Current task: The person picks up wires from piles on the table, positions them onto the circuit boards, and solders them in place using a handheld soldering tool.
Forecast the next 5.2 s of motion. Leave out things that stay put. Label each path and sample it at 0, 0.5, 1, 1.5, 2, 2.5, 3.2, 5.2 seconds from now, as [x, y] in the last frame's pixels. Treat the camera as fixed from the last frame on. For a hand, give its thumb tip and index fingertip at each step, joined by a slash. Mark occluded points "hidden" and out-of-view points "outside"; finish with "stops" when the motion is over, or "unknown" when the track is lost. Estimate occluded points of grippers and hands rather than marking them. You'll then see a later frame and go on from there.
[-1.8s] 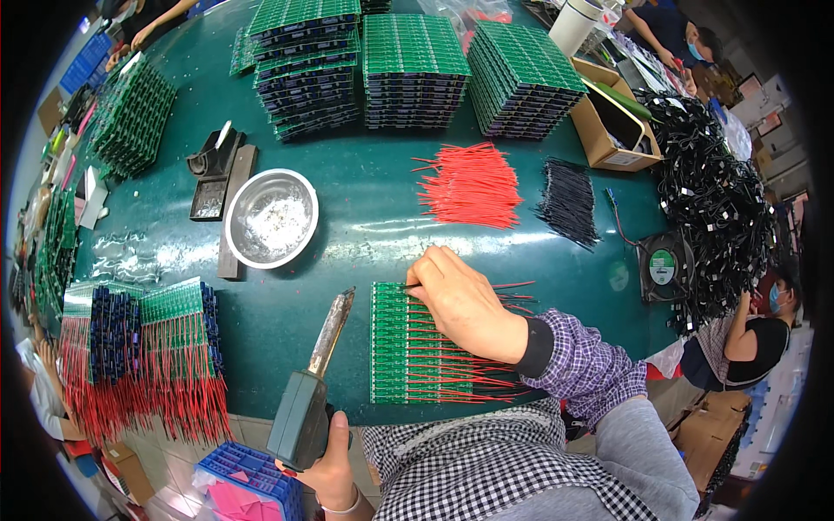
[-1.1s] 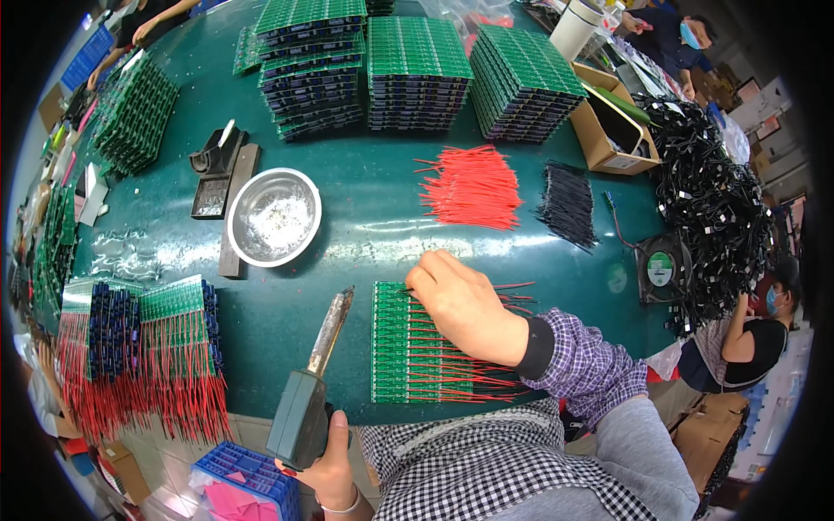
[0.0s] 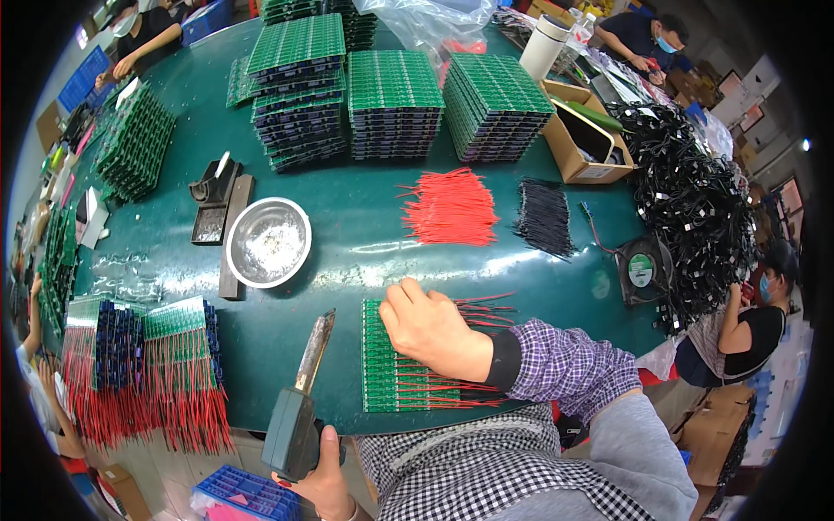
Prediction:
dark green soldering gun: [296, 410] [296, 408] [296, 408] [296, 421] [305, 414] [335, 414] [345, 408] [346, 420]
small bunch of black wires: hidden [408, 273] [446, 259] [426, 282] [405, 306] [416, 317] [415, 319] [417, 328]
left hand: [321, 430]/[295, 416] [322, 428]/[295, 415] [321, 429]/[296, 416] [329, 441]/[293, 425] [340, 442]/[299, 413] [353, 436]/[329, 421] [360, 428]/[344, 419] [360, 441]/[338, 433]
right hand: [405, 325]/[402, 313] [406, 282]/[409, 274] [460, 269]/[448, 255] [458, 284]/[462, 279] [427, 323]/[409, 309] [422, 331]/[408, 313] [420, 332]/[407, 316] [418, 343]/[408, 324]

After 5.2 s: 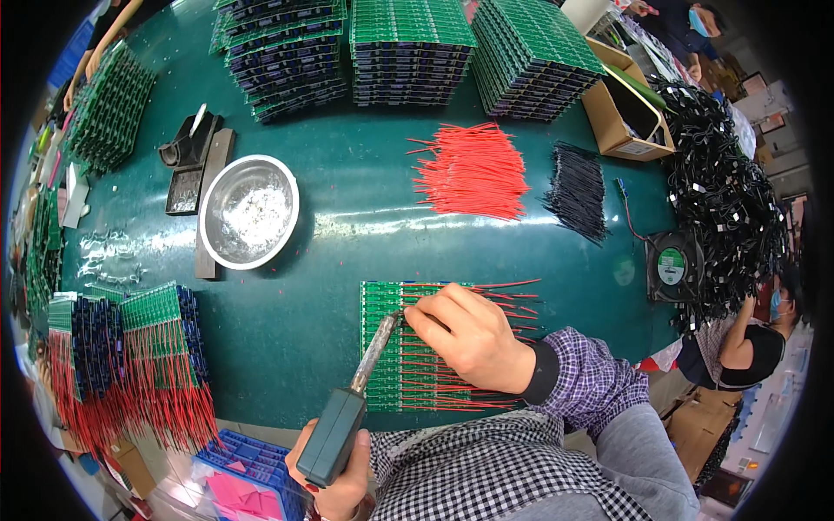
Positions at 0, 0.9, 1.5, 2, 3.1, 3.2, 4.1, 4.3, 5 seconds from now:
dark green soldering gun: [343, 412] [329, 418] [340, 416] [333, 424] [343, 415] [342, 415] [229, 397] [286, 419] [340, 423]
left hand: [358, 435]/[334, 426] [347, 439]/[318, 425] [353, 441]/[326, 431] [356, 443]/[332, 431] [367, 437]/[343, 430] [366, 438]/[342, 429] [269, 413]/[229, 392] [313, 439]/[274, 420] [363, 449]/[338, 435]

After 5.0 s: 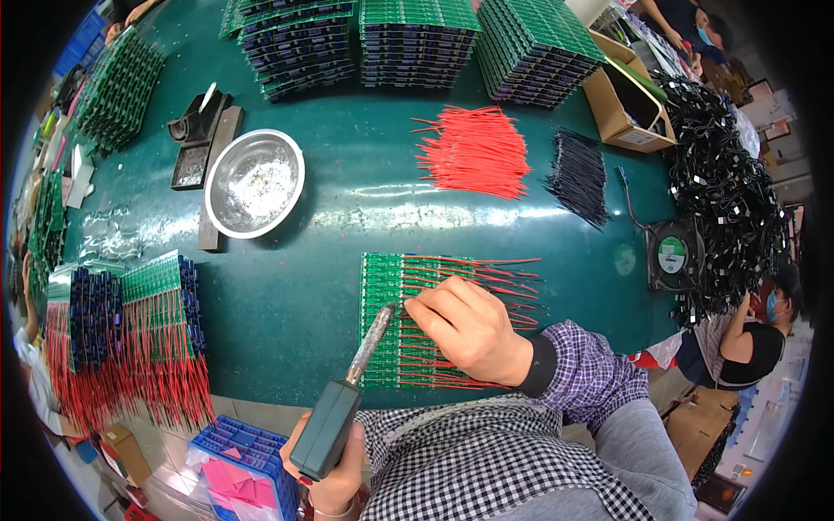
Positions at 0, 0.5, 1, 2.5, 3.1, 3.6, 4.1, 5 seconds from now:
dark green soldering gun: [336, 402] [334, 405] [327, 411] [333, 412] [328, 415] [335, 415] [339, 413] [328, 424]
small bunch of black wires: hidden hidden hidden [428, 319] [428, 324] [428, 327] [428, 326] [429, 336]
right hand: [430, 325]/[418, 302] [429, 323]/[416, 300] [431, 324]/[416, 300] [430, 336]/[415, 314] [429, 339]/[416, 318] [431, 343]/[414, 323] [432, 343]/[417, 322] [429, 350]/[418, 333]

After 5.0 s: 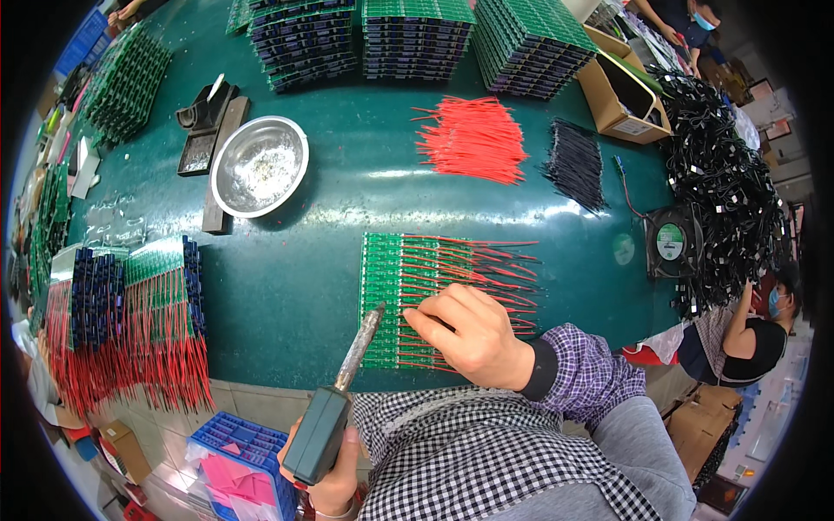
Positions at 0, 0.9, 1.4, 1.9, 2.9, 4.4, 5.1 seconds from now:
dark green soldering gun: [327, 409] [332, 410] [329, 413] [334, 414] [309, 412] [297, 324] [319, 312]
green circuit board panel with red wires: [416, 302] [416, 301] [416, 300] [416, 300] [434, 300] stops
left hand: [351, 431]/[324, 415] [354, 432]/[331, 421] [354, 435]/[326, 419] [356, 436]/[334, 425] [338, 433]/[304, 426] [322, 346]/[325, 323] [338, 339]/[347, 319]
right hand: [429, 331]/[418, 313] [429, 330]/[414, 310] [430, 331]/[414, 311] [431, 336]/[414, 318] [427, 337]/[415, 318] [463, 370]/[467, 318] [582, 213]/[584, 194]

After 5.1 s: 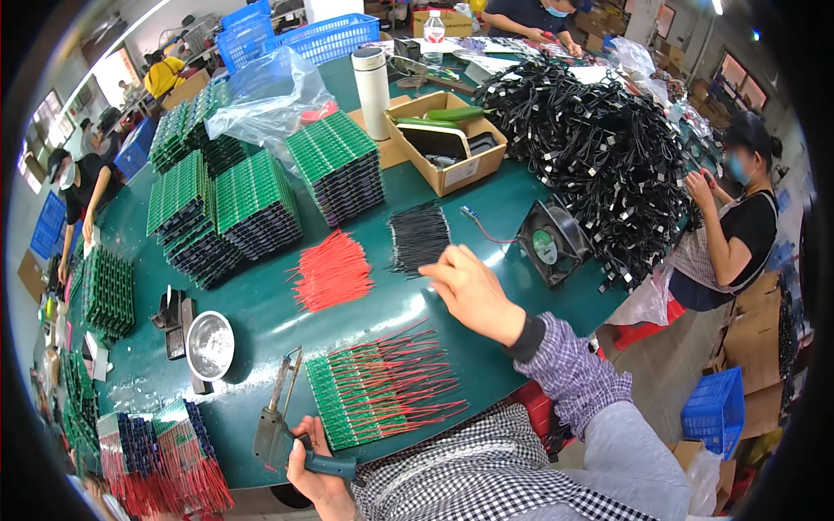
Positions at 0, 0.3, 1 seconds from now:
dark green soldering gun: [276, 430] [273, 435] [293, 422]
left hand: [294, 444]/[298, 430] [297, 447]/[298, 434] [317, 435]/[309, 421]
right hand: [435, 281]/[426, 266] [407, 242]/[406, 237] [420, 238]/[420, 236]

